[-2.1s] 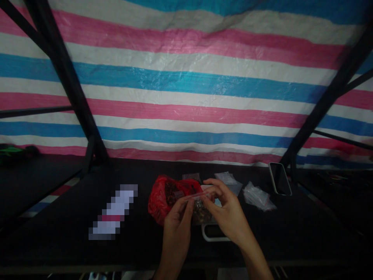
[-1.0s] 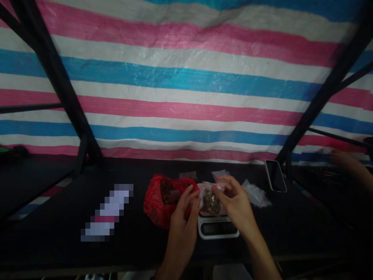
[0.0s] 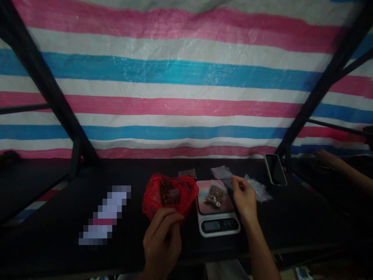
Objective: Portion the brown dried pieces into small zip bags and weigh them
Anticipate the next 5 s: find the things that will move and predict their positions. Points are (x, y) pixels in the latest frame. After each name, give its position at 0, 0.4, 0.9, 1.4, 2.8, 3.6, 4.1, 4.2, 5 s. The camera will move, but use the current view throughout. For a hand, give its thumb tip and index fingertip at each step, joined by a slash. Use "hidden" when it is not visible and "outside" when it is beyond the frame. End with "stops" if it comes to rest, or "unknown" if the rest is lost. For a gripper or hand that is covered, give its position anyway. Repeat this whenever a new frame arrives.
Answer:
small zip bag of brown pieces: (215, 197) (215, 197) (215, 198) (187, 197) (177, 202) (171, 202) stops
left hand: (173, 216)/(184, 220) (171, 218)/(182, 223) (178, 219)/(189, 222) (191, 191)/(191, 206) (182, 201)/(182, 194) (164, 195)/(167, 197) (166, 200)/(169, 199) (165, 198)/(168, 198) (170, 201)/(168, 195)
right hand: (232, 176)/(229, 178) (226, 180)/(223, 181) (221, 180)/(218, 178) (191, 193)/(184, 192) (182, 186)/(182, 186) (167, 204)/(162, 192) (173, 196)/(164, 192) (172, 196)/(164, 192) (176, 197)/(171, 196)

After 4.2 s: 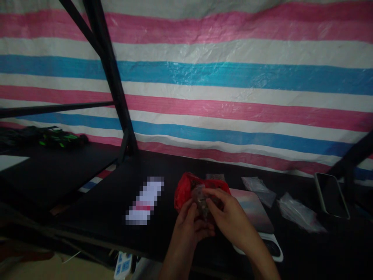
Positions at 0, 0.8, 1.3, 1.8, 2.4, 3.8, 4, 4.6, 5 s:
small zip bag of brown pieces: (202, 202) (204, 203) (206, 199) (244, 206) (250, 207) (247, 200) (234, 203) (205, 205) (200, 206)
left hand: (199, 198)/(198, 198) (206, 202)/(199, 195) (206, 204)/(203, 190) (208, 202)/(205, 192) (212, 209)/(212, 201) (209, 216)/(214, 207) (223, 215)/(217, 194) (205, 199)/(203, 198) (197, 201)/(196, 197)
right hand: (207, 198)/(198, 192) (212, 200)/(206, 197) (218, 190)/(215, 189) (256, 193)/(256, 189) (278, 193)/(271, 190) (254, 189)/(251, 191) (237, 189)/(235, 190) (206, 189)/(198, 191) (200, 194)/(194, 188)

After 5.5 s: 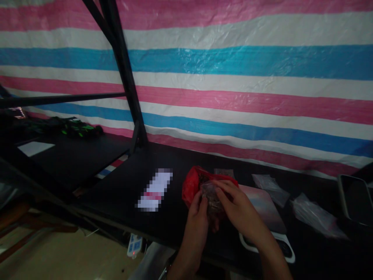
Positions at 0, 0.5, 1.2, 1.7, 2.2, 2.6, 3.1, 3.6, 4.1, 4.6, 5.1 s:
small zip bag of brown pieces: (212, 198) (224, 198) (251, 202) (251, 202) (251, 202) (253, 202) (191, 210) (181, 210) (200, 212) (205, 212) (204, 211)
small clear plastic cup: (215, 190) (215, 190) (215, 190) (215, 190) (215, 190) (215, 190) (213, 190) (208, 189) (217, 192) (220, 204) (220, 206)
left hand: (208, 192)/(204, 187) (219, 203)/(220, 184) (213, 204)/(212, 190) (212, 205)/(213, 195) (209, 205)/(211, 194) (231, 217)/(226, 197) (202, 203)/(190, 189) (190, 204)/(181, 190) (209, 204)/(201, 197) (216, 207)/(206, 197) (212, 203)/(206, 199)
right hand: (215, 187)/(208, 182) (231, 192)/(224, 186) (284, 188)/(274, 186) (275, 190)/(266, 191) (266, 193)/(260, 192) (267, 195)/(264, 201) (217, 189)/(212, 183) (207, 192)/(201, 183) (222, 199)/(213, 185) (225, 209)/(215, 198) (225, 211)/(216, 199)

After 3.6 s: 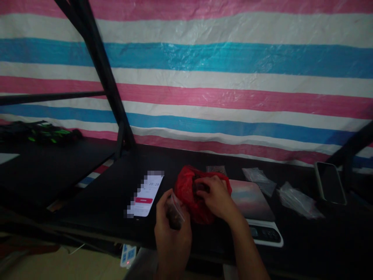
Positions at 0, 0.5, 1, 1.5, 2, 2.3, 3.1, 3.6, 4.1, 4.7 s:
small zip bag of brown pieces: (175, 212) (194, 211) (199, 211) (198, 210) (202, 209) (202, 208) (197, 208) (191, 207) (203, 203) (223, 208)
small clear plastic cup: (200, 187) (209, 190) (213, 201) (213, 203) (211, 205) (212, 202) (207, 201) (208, 181) (201, 186) (201, 186)
left hand: (183, 205)/(173, 192) (202, 202)/(194, 196) (209, 204)/(199, 196) (206, 201)/(199, 198) (207, 209)/(201, 196) (207, 207)/(203, 195) (205, 210)/(200, 196) (202, 198)/(193, 194) (205, 210)/(194, 190) (220, 199)/(219, 202)
right hand: (200, 191)/(194, 182) (215, 196)/(206, 184) (218, 206)/(207, 197) (219, 208)/(209, 198) (219, 209)/(201, 203) (220, 205)/(204, 197) (213, 208)/(197, 199) (208, 186)/(206, 175) (213, 198)/(211, 202) (229, 201)/(228, 205)

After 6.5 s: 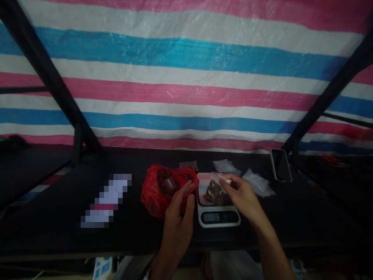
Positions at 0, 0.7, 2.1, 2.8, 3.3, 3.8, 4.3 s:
small zip bag of brown pieces: (215, 191) (216, 189) (204, 160) (202, 166) stops
small clear zip bag: hidden hidden (232, 172) (232, 172) (217, 163) (168, 193) (165, 202)
left hand: (193, 196)/(193, 182) (183, 197)/(190, 188) (168, 199)/(179, 198) (145, 205)/(155, 205) (156, 206)/(168, 208) (181, 202)/(169, 184) (180, 206)/(172, 190)
right hand: (219, 178)/(216, 180) (233, 171)/(228, 172) (209, 155)/(206, 157) (223, 166)/(222, 165) (220, 162)/(220, 159) (180, 202)/(171, 195) (185, 199)/(180, 197)

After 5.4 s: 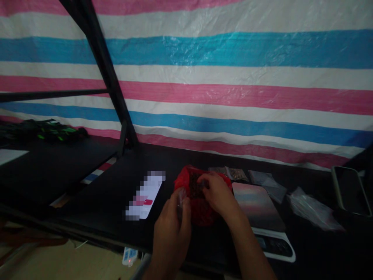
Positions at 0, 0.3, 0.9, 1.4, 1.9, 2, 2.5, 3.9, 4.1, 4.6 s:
small clear plastic cup: (203, 184) (199, 188) (198, 191) (198, 195) (207, 183) (204, 185) (202, 189) (197, 191) (199, 188) (190, 188)
small clear zip bag: (181, 199) (171, 199) (166, 197) (172, 195) (194, 198) (196, 197) (196, 201) (163, 200) (169, 202) (184, 200)
left hand: (186, 199)/(186, 191) (176, 191)/(183, 192) (164, 189)/(177, 188) (172, 188)/(176, 185) (195, 198)/(188, 181) (196, 199)/(189, 181) (199, 199)/(189, 180) (170, 189)/(166, 184) (181, 193)/(165, 180) (189, 198)/(179, 182)
right hand: (205, 188)/(196, 181) (199, 187)/(193, 179) (195, 195)/(190, 188) (196, 201)/(192, 198) (210, 182)/(206, 178) (207, 185)/(203, 179) (208, 193)/(195, 185) (194, 194)/(191, 191) (199, 185)/(198, 184) (195, 194)/(187, 186)

